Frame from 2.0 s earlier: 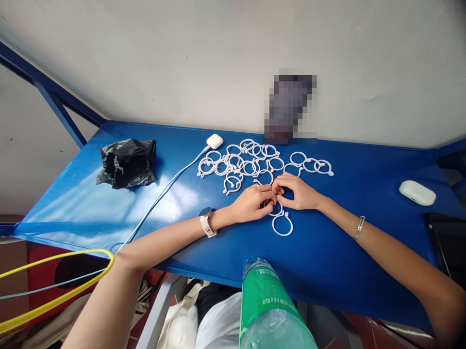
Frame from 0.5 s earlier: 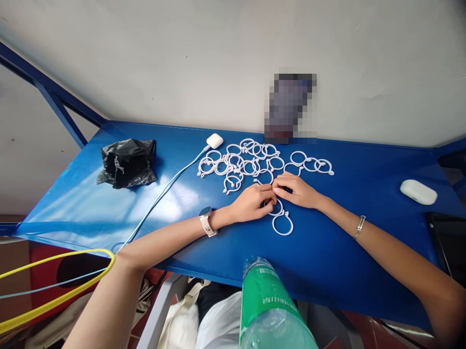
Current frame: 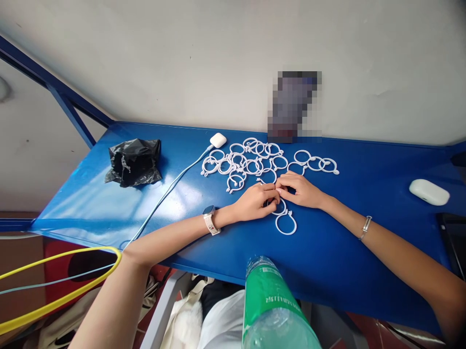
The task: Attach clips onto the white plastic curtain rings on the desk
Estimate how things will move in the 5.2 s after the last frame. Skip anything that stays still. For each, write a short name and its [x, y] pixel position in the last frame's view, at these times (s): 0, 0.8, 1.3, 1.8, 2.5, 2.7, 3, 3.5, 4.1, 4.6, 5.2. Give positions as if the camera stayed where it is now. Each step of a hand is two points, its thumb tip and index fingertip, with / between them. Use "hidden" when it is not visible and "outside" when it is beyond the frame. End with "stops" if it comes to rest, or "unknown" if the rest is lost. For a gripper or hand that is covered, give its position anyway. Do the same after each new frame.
left hand: [277, 201]/[278, 206] [276, 201]/[277, 206] [279, 206]/[279, 206] [285, 213]/[281, 208] [283, 211]/[281, 208] [282, 210]/[281, 208] [282, 209]/[281, 208] [282, 207]/[280, 208] stops
right hand: [276, 189]/[282, 196] [279, 194]/[280, 196] [279, 187]/[281, 191] [281, 183]/[282, 187] [278, 184]/[279, 188] [278, 184]/[279, 188] [278, 184]/[279, 188] [279, 183]/[280, 187] [278, 186]/[277, 189] stops

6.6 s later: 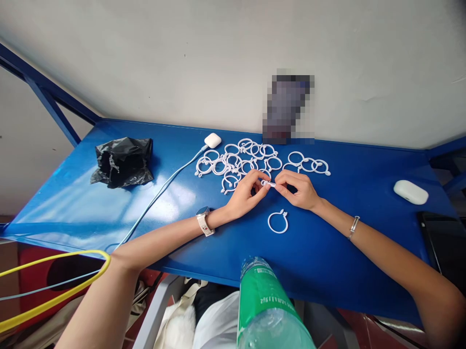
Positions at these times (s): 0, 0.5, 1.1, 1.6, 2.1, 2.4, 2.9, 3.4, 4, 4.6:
white plastic curtain ring: [272, 184] [274, 185] [277, 183] [277, 184] stops
left hand: [272, 185]/[270, 183] [272, 184]/[265, 186] [273, 184]/[265, 194] [273, 184]/[266, 194] [274, 183]/[267, 192] [273, 184]/[266, 193] [275, 187]/[266, 195] [275, 186]/[266, 195] [275, 188]/[269, 195] [275, 188]/[271, 192]
right hand: [275, 186]/[277, 191] [274, 189]/[274, 190] [276, 189]/[272, 178] [273, 190]/[270, 178] [273, 189]/[270, 182] [273, 189]/[270, 183] [272, 189]/[269, 186] [273, 188]/[267, 179] stops

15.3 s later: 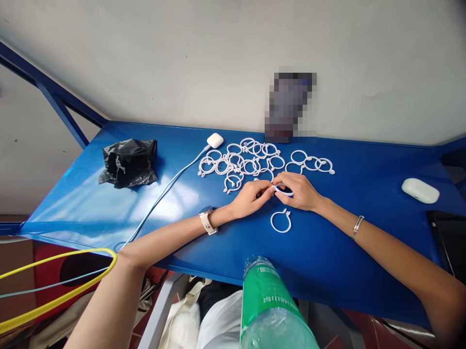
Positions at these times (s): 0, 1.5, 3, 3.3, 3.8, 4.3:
white plastic curtain ring: [283, 190] [277, 203] [275, 199] stops
left hand: [278, 188]/[270, 198] [279, 199]/[275, 198] [286, 213]/[273, 208] [286, 213]/[273, 209] [280, 204]/[273, 207] [280, 203]/[274, 203]

